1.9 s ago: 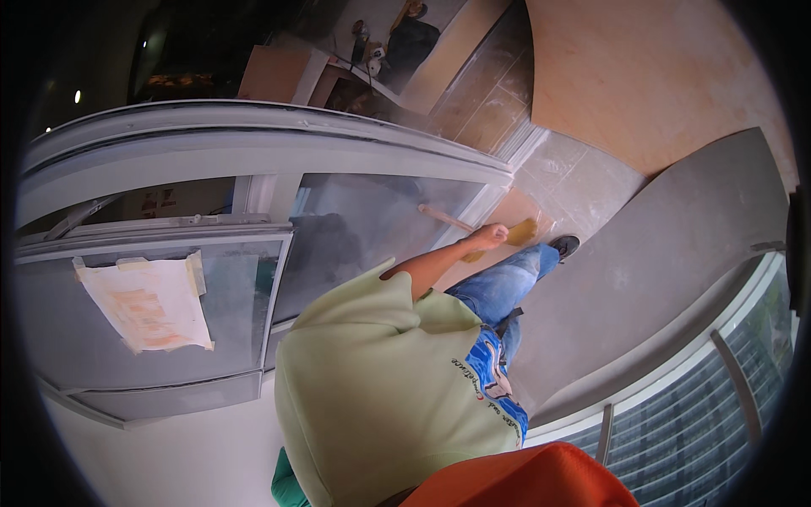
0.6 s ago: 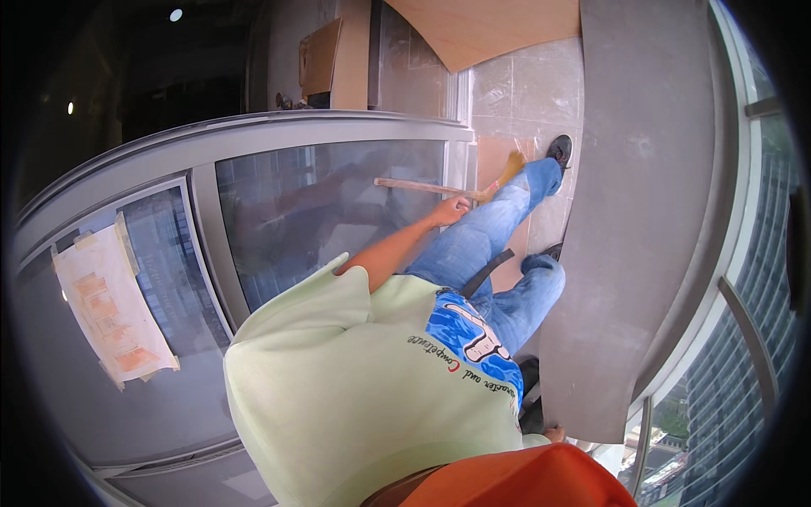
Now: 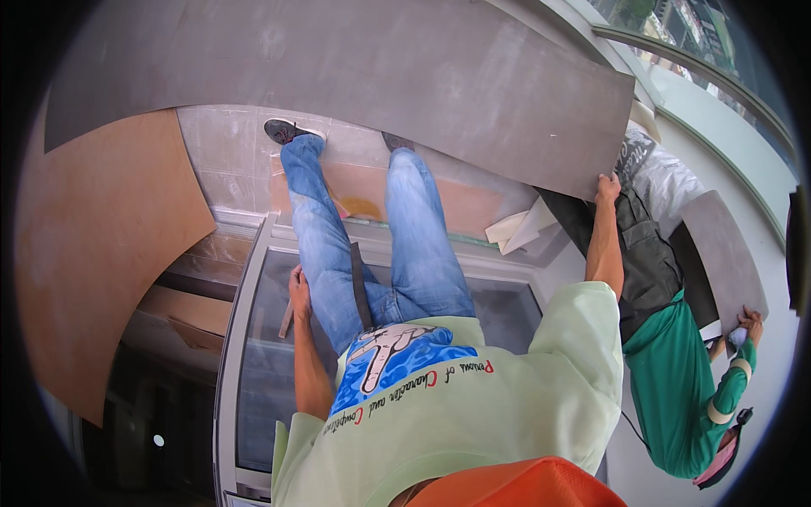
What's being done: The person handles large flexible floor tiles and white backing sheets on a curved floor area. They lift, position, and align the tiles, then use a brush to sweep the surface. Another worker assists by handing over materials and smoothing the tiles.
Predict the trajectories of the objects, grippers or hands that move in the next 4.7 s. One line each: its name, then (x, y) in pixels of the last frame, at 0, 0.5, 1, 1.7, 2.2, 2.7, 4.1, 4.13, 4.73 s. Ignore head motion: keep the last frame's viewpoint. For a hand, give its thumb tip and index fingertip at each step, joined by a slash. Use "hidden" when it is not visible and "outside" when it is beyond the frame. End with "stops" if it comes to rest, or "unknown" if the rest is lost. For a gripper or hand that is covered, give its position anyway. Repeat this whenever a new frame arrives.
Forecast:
long grey flexible sheet: (348, 53) (362, 43) (400, 44) (352, 25) (183, 175) stops
left hand: (302, 271)/(305, 265) (300, 267)/(304, 261) (294, 265)/(298, 261) (302, 262)/(305, 257) (295, 275)/(297, 267) (242, 282)/(245, 277) (240, 330)/(247, 327) stops
right hand: (602, 176)/(607, 170) (607, 175)/(611, 170) (595, 178)/(599, 175) (565, 190)/(574, 184) (458, 116)/(465, 101) (116, 164)/(122, 146) (170, 313)/(170, 308) (173, 317)/(172, 313) (181, 305)/(176, 302)

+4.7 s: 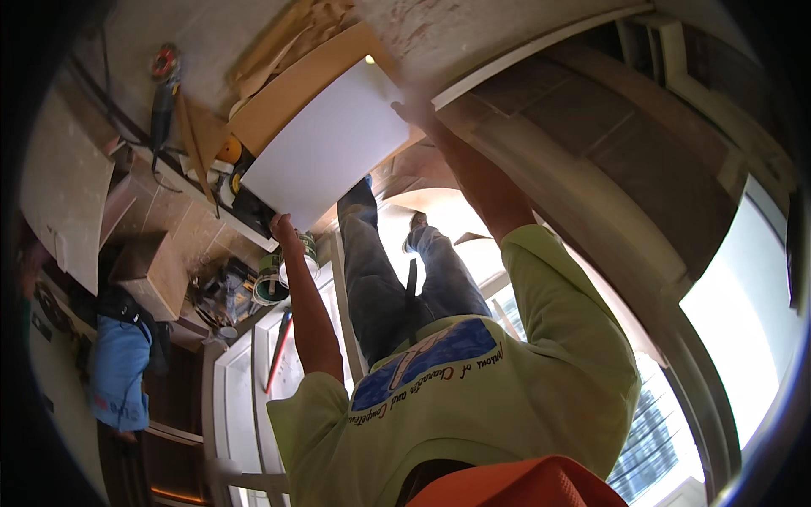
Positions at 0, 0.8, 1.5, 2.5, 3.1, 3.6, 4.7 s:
glossy white panel: (327, 143) (344, 132) (351, 141) (385, 121) stops
left hand: (289, 211)/(282, 205) (293, 191)/(279, 191) (298, 197)/(294, 204) (353, 215)/(333, 216) (368, 297)/(353, 288) (392, 298)/(390, 292) (371, 362)/(368, 357)
right hand: (396, 106)/(405, 90) (420, 115)/(429, 104) (406, 98)/(413, 90) (459, 77)/(462, 67) (392, 114)/(387, 94) (259, 295)/(239, 278) (390, 280)/(384, 264)

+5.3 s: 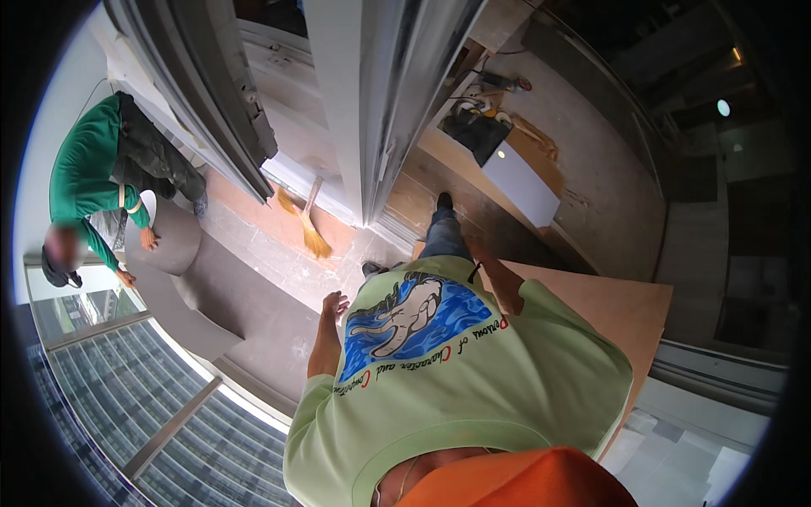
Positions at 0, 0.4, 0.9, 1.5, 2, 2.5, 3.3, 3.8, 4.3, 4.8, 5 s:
glossy white panel: (522, 183) (522, 183) (522, 183) (522, 183) (522, 183) (522, 183) (525, 187) (550, 180) (567, 181) (571, 165) (590, 156)
brown square board: (539, 165) (539, 165) (539, 165) (539, 165) (539, 165) (539, 165) (538, 166) (565, 162) (581, 164) (579, 145) (588, 135)
left hand: (339, 287)/(338, 287) (305, 270)/(297, 270) (326, 268)/(318, 267) (327, 251)/(329, 250) (341, 255)/(329, 255) (348, 261)/(343, 259) (400, 235)/(386, 241) (434, 180)/(420, 183) (504, 156)/(499, 164) (513, 162)/(510, 168) (507, 145)/(502, 152)
right hand: (465, 236)/(466, 238) (444, 242)/(445, 244) (437, 243)/(443, 242) (469, 246)/(470, 250) (457, 243)/(457, 243) (467, 258)/(465, 262) (502, 205)/(495, 205) (519, 200)/(514, 202) (537, 199)/(529, 204) (554, 192)/(551, 196) (583, 189)/(579, 194)

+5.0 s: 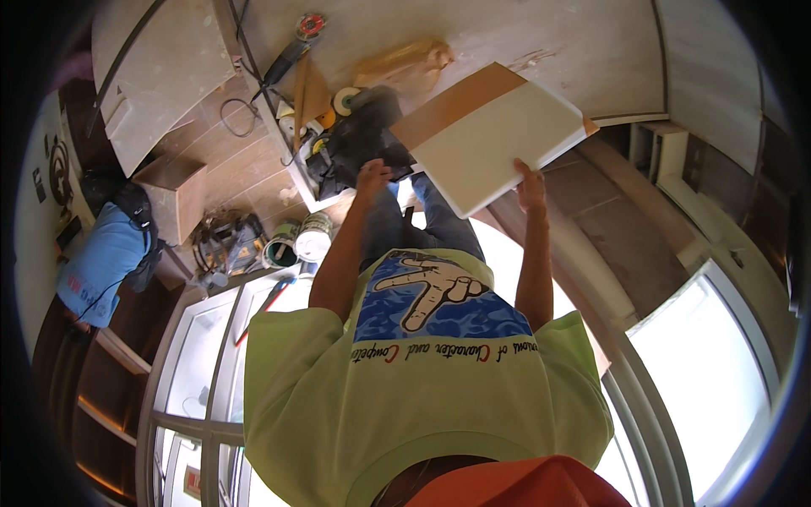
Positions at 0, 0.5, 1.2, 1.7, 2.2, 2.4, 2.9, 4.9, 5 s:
glossy white panel: (497, 144) (605, 141) (619, 83) (623, 52) (637, 43) (638, 43) (625, 37) (599, 48) (599, 46)
brown square board: (471, 117) (537, 116) (581, 117) (577, 84) (624, 50) (630, 49) (620, 41) (621, 54) (621, 50)
left hand: (381, 160)/(384, 162) (453, 113)/(460, 113) (527, 119)/(521, 103) (535, 98)/(521, 73) (567, 80)/(555, 57) (578, 77)/(562, 56) (574, 63)/(561, 43) (533, 76)/(519, 61) (533, 72)/(520, 58)
right hand: (516, 160)/(514, 156) (636, 171)/(627, 158) (657, 102)/(642, 87) (669, 74)/(655, 55) (683, 52)/(664, 31) (682, 52)/(664, 31) (667, 40)/(651, 19) (623, 87)/(612, 65) (623, 87)/(612, 64)

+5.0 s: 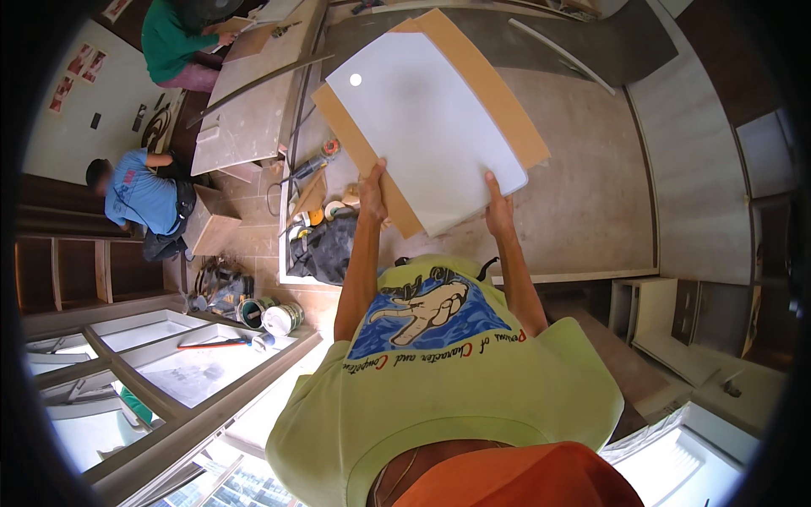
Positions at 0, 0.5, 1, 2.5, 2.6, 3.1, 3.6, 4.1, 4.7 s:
glossy white panel: (426, 131) (427, 120) (431, 121) (417, 73) (425, 75) (455, 75) (692, 42) (706, 68) outside
brown square board: (430, 123) (430, 115) (434, 114) (419, 64) (429, 64) (448, 53) (432, 99) (453, 102) (410, 97)
left hand: (383, 160)/(386, 155) (382, 155)/(385, 149) (385, 154)/(390, 150) (382, 118)/(389, 115) (389, 112)/(395, 107) (406, 100)/(409, 93) (393, 130)/(397, 121) (414, 127)/(421, 118) (374, 133)/(379, 123)
right hand: (488, 174)/(490, 164) (488, 169)/(493, 157) (493, 168)/(495, 155) (497, 126)/(495, 133) (501, 128)/(502, 150) (551, 133)/(538, 126) (746, 170)/(735, 153) (744, 202)/(741, 185) (686, 111)/(675, 93)

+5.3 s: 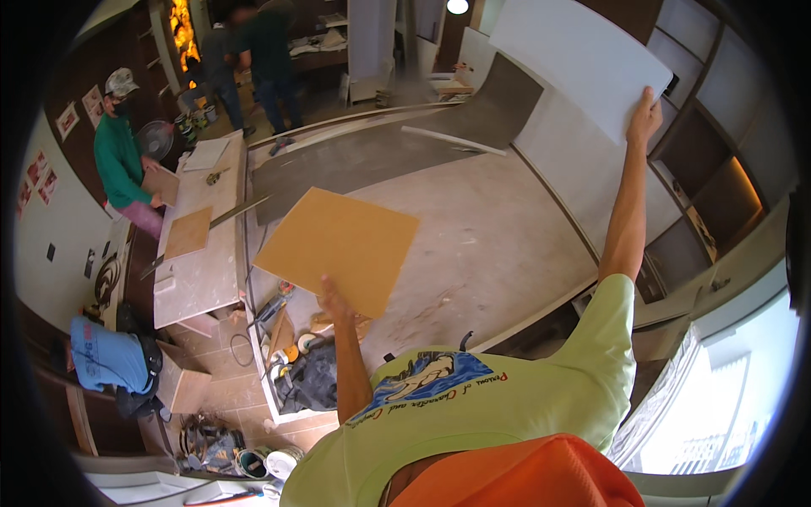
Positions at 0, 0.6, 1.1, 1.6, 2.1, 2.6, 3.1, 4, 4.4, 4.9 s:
glossy white panel: (580, 61) (645, 77) (664, 106) (513, 140) (360, 230) (307, 279) (274, 272) (482, 318) (585, 348) (562, 349)
brown square board: (340, 248) (359, 244) (371, 246) (396, 213) (355, 232) (308, 274) (274, 267) (487, 316) (589, 347) (565, 349)
left hand: (323, 280)/(328, 269) (341, 272)/(348, 263) (351, 272)/(356, 266) (379, 244)/(380, 240) (342, 263)/(338, 262) (308, 312)/(307, 310) (268, 316)/(270, 315) (290, 374)/(291, 376) (336, 364)/(334, 367) (353, 336)/(345, 343)
right hand: (648, 90)/(642, 91) (707, 114)/(700, 114) (726, 153)/(719, 152) (579, 190)/(576, 186) (429, 241)/(423, 242) (375, 269)/(370, 270) (335, 289)/(333, 282) (493, 333)/(490, 333) (588, 365)/(590, 367) (570, 355)/(569, 362)

